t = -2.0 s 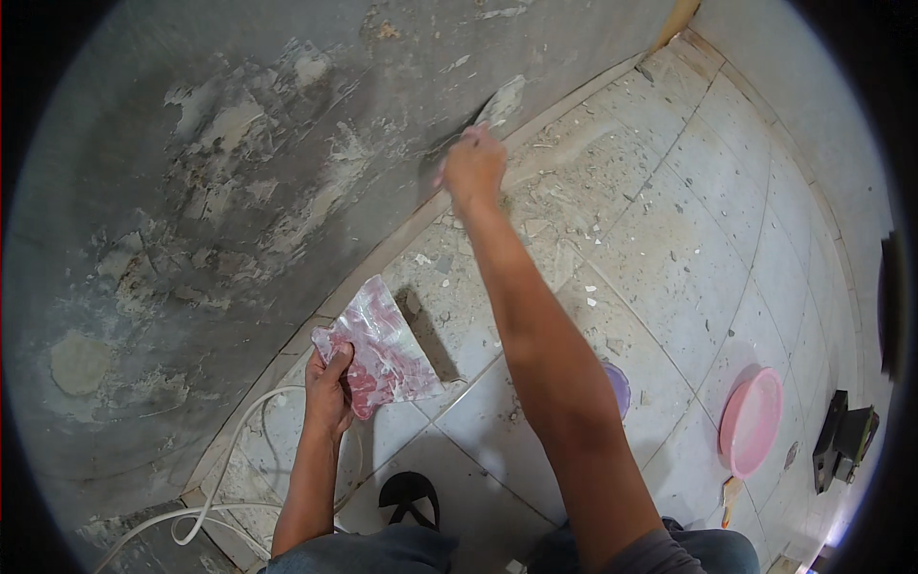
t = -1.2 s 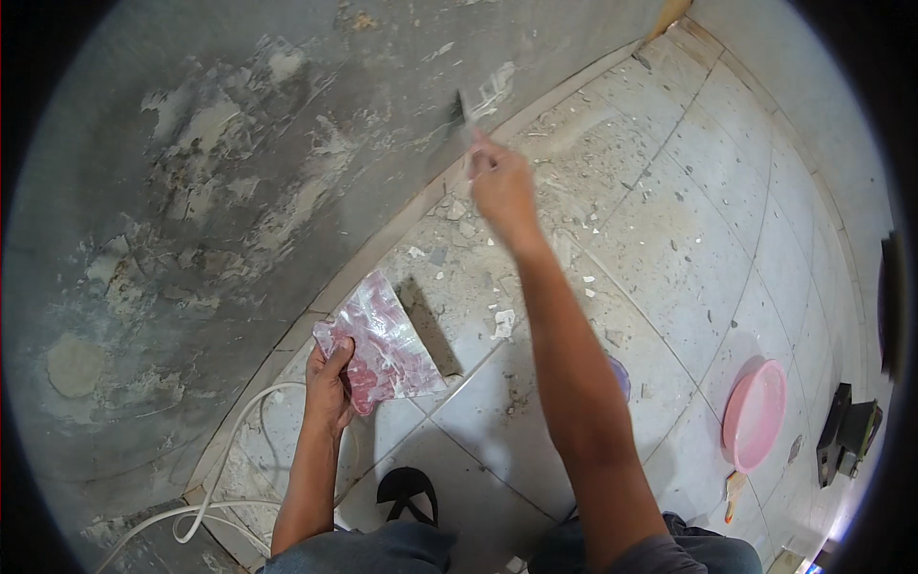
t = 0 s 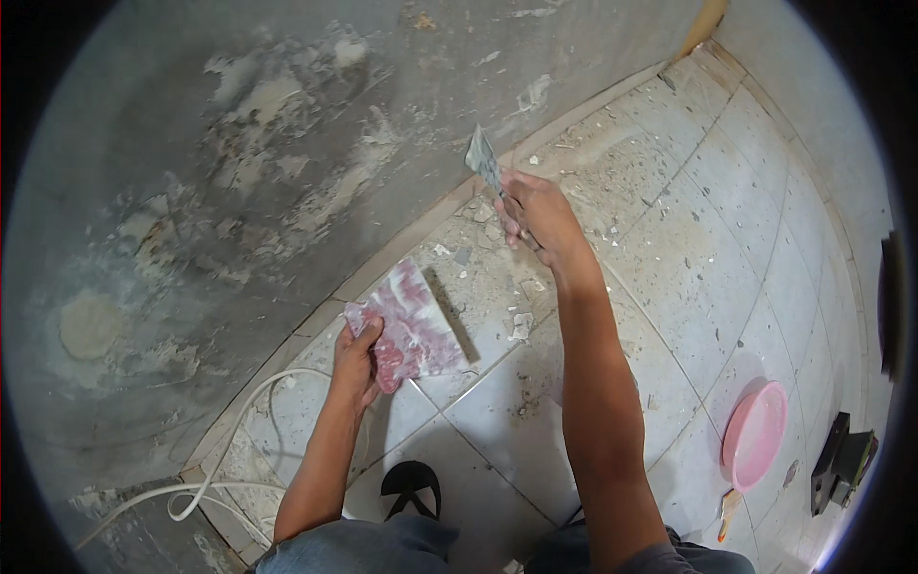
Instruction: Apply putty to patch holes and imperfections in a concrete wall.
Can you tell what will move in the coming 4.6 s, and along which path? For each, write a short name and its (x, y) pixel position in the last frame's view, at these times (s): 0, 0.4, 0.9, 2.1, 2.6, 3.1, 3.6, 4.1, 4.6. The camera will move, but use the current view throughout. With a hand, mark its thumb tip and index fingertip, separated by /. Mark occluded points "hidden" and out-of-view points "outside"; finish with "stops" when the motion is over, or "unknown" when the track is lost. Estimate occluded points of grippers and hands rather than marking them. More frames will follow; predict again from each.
red plastic scraper smeared with putty: (406, 329) (444, 285) (432, 296) (401, 276) (441, 320) (432, 328) (411, 334) (405, 338) (413, 339)
metal putty knife with wooden handle: (493, 182) (500, 277) (501, 293) (510, 328) (510, 313) (569, 174) (539, 126) (475, 135) (555, 123)
left hand: (380, 319)/(387, 310) (414, 272)/(418, 265) (403, 276)/(414, 270) (380, 283)/(384, 274) (429, 320)/(429, 311) (405, 317)/(406, 311) (385, 324)/(389, 312) (376, 327)/(383, 318) (384, 329)/(390, 320)
right hand: (511, 183)/(496, 183) (520, 265)/(490, 264) (533, 308)/(506, 281) (531, 327)/(514, 339) (530, 306)/(506, 309) (579, 174)/(561, 175) (534, 132)/(530, 124) (456, 145)/(457, 144) (553, 137)/(553, 124)

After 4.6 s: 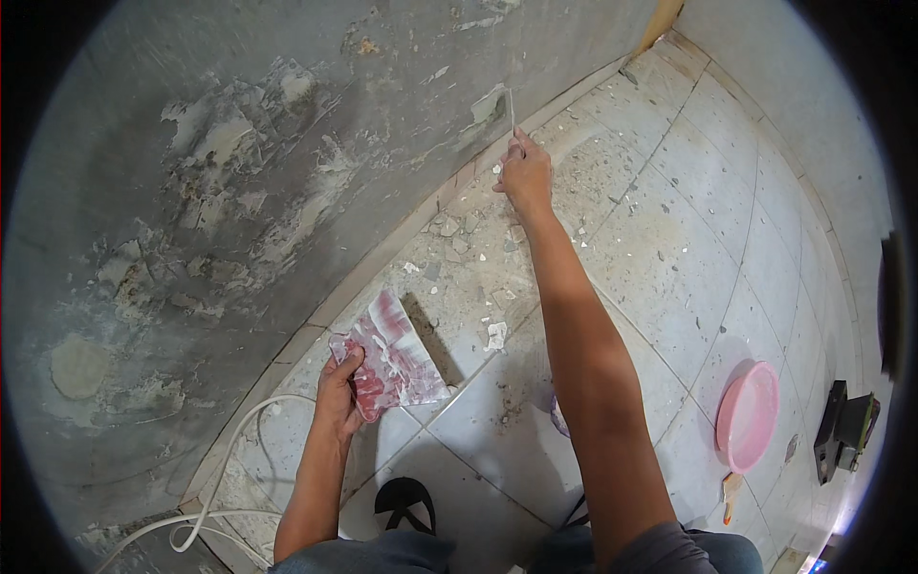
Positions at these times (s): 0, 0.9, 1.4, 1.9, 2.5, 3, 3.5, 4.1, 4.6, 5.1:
red plastic scraper smeared with putty: (389, 357) (381, 361) (380, 358) (372, 360) (376, 359) (379, 360) (383, 345) (382, 360) (363, 340) (363, 318)
metal putty knife with wooden handle: (514, 129) (471, 154) (503, 145) (456, 161) (516, 119) (486, 143) (449, 261) (444, 341) (518, 328) (471, 373)
left hand: (360, 350)/(365, 339) (351, 352)/(357, 344) (350, 348)/(357, 342) (345, 348)/(351, 342) (348, 353)/(354, 344) (350, 352)/(356, 343) (349, 337)/(356, 329) (353, 337)/(363, 329) (334, 327)/(340, 316) (340, 323)/(343, 311)
right hand: (513, 144)/(512, 131) (469, 177)/(470, 158) (501, 162)/(502, 147) (462, 180)/(456, 163) (519, 129)/(517, 118) (492, 156)/(487, 141) (464, 259)/(439, 249) (502, 346)/(448, 338) (531, 347)/(508, 334) (493, 377)/(476, 379)

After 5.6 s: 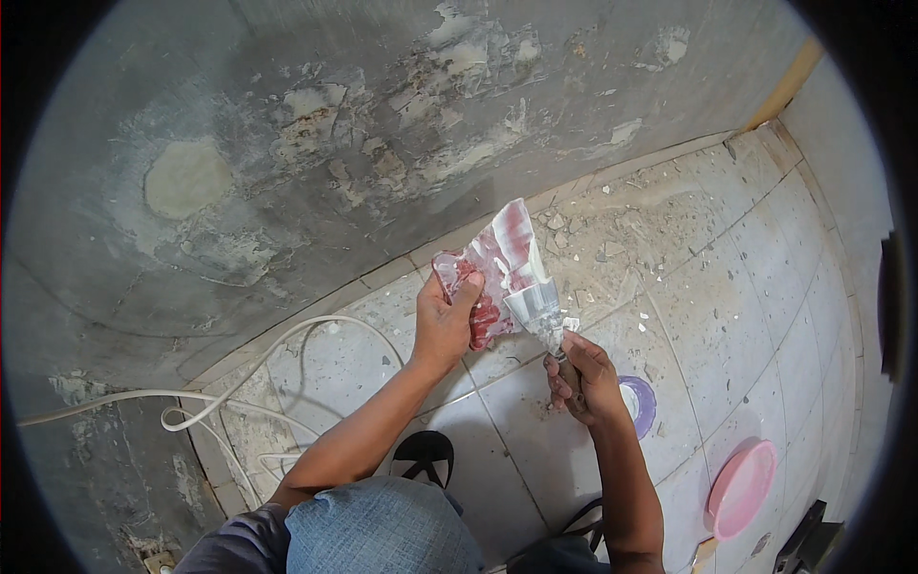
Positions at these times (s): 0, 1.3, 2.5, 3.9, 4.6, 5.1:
red plastic scraper smeared with putty: (492, 280) (462, 291) (449, 306) hidden (447, 312) (451, 312)
metal putty knife with wooden handle: (551, 337) (592, 227) (579, 180) (578, 179) (579, 169) (573, 179)
left hand: (477, 276)/(480, 272) (440, 278)/(440, 269) (425, 288)/(434, 284) unknown
right hand: (569, 340)/(551, 341) (603, 233)/(589, 224) (570, 191)/(565, 185) (582, 190)/(578, 182) (581, 178)/(574, 174) (572, 188)/(564, 181)

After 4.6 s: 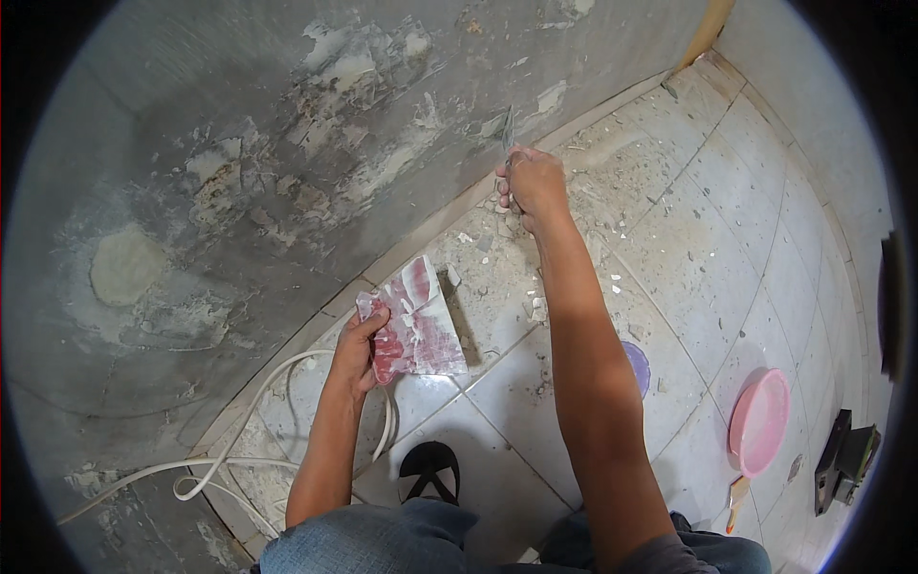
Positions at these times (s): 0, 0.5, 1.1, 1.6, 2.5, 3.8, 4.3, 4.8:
red plastic scraper smeared with putty: (412, 323) (415, 322) (423, 324) (424, 323) (422, 334) (383, 291) (393, 269) (431, 289)
metal putty knife with wooden handle: (509, 146) (503, 159) (455, 179) (466, 164) (402, 180) (540, 284) (497, 330) (499, 318)
left hand: (384, 309)/(391, 303) (389, 307)/(395, 303) (397, 309)/(402, 303) (398, 309)/(403, 304) (401, 306)/(406, 300) (358, 277)/(364, 268) (374, 272)/(377, 263) (415, 293)/(418, 288)
right hand: (512, 156)/(505, 152) (504, 168)/(496, 163) (450, 200)/(442, 192) (458, 187)/(453, 177) (419, 197)/(419, 175) (561, 300)/(537, 285) (519, 330)/(501, 335) (519, 314)/(499, 319)

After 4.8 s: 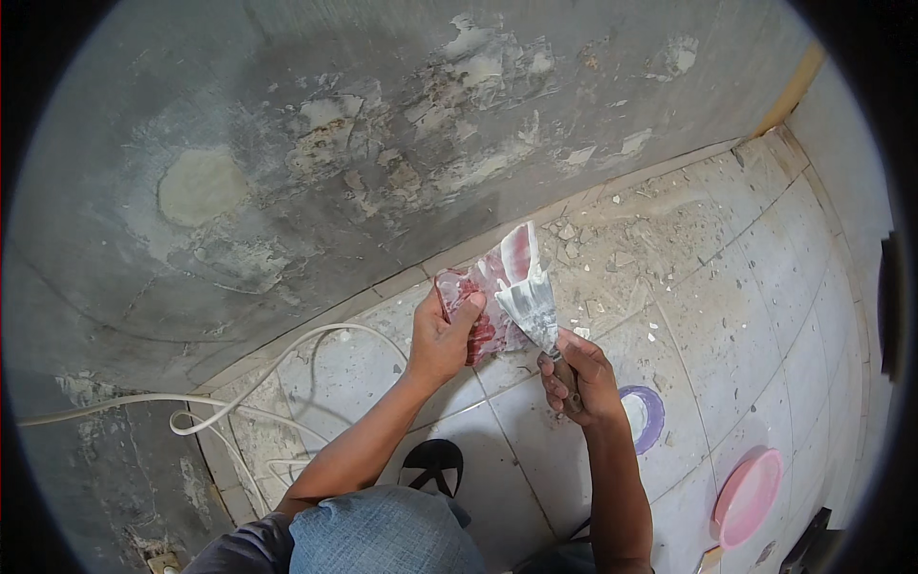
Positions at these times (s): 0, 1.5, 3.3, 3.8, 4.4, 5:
red plastic scraper smeared with putty: (491, 294) (463, 314) (463, 322) (463, 320) (462, 322) (455, 325)
metal putty knife with wooden handle: (545, 337) (611, 175) (609, 173) (595, 178) (549, 184) (505, 222)
left hand: (476, 294)/(478, 289) (444, 298)/(443, 297) (443, 304)/(447, 298) (445, 303)/(450, 296) (446, 304)/(451, 298) (438, 302)/(444, 297)
right hand: (565, 337)/(545, 338) (598, 182)/(593, 176) (606, 184)/(607, 176) (591, 192)/(591, 182) (545, 204)/(543, 189) (510, 244)/(507, 224)

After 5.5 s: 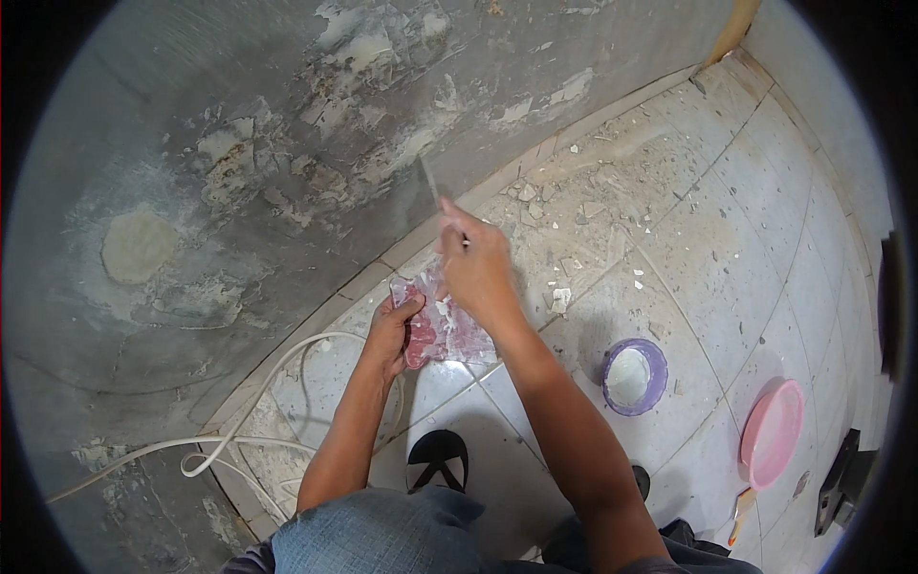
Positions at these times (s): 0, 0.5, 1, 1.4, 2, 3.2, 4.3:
red plastic scraper smeared with putty: (440, 320) (436, 309) (428, 303) (447, 291) (432, 297) (467, 285) (436, 298)
metal putty knife with wooden handle: (438, 198) (483, 209) (458, 215) (533, 271) (527, 294) (528, 307) (572, 123)
left hand: (423, 294)/(427, 288) (415, 294)/(420, 289) (407, 292)/(412, 287) (420, 274)/(426, 268) (409, 276)/(414, 271) (450, 283)/(452, 276) (412, 289)/(412, 291)
right hand: (456, 215)/(447, 199) (485, 222)/(473, 217) (475, 220)/(465, 223) (548, 277)/(525, 264) (583, 297)/(540, 284) (548, 304)/(522, 300) (572, 130)/(569, 123)

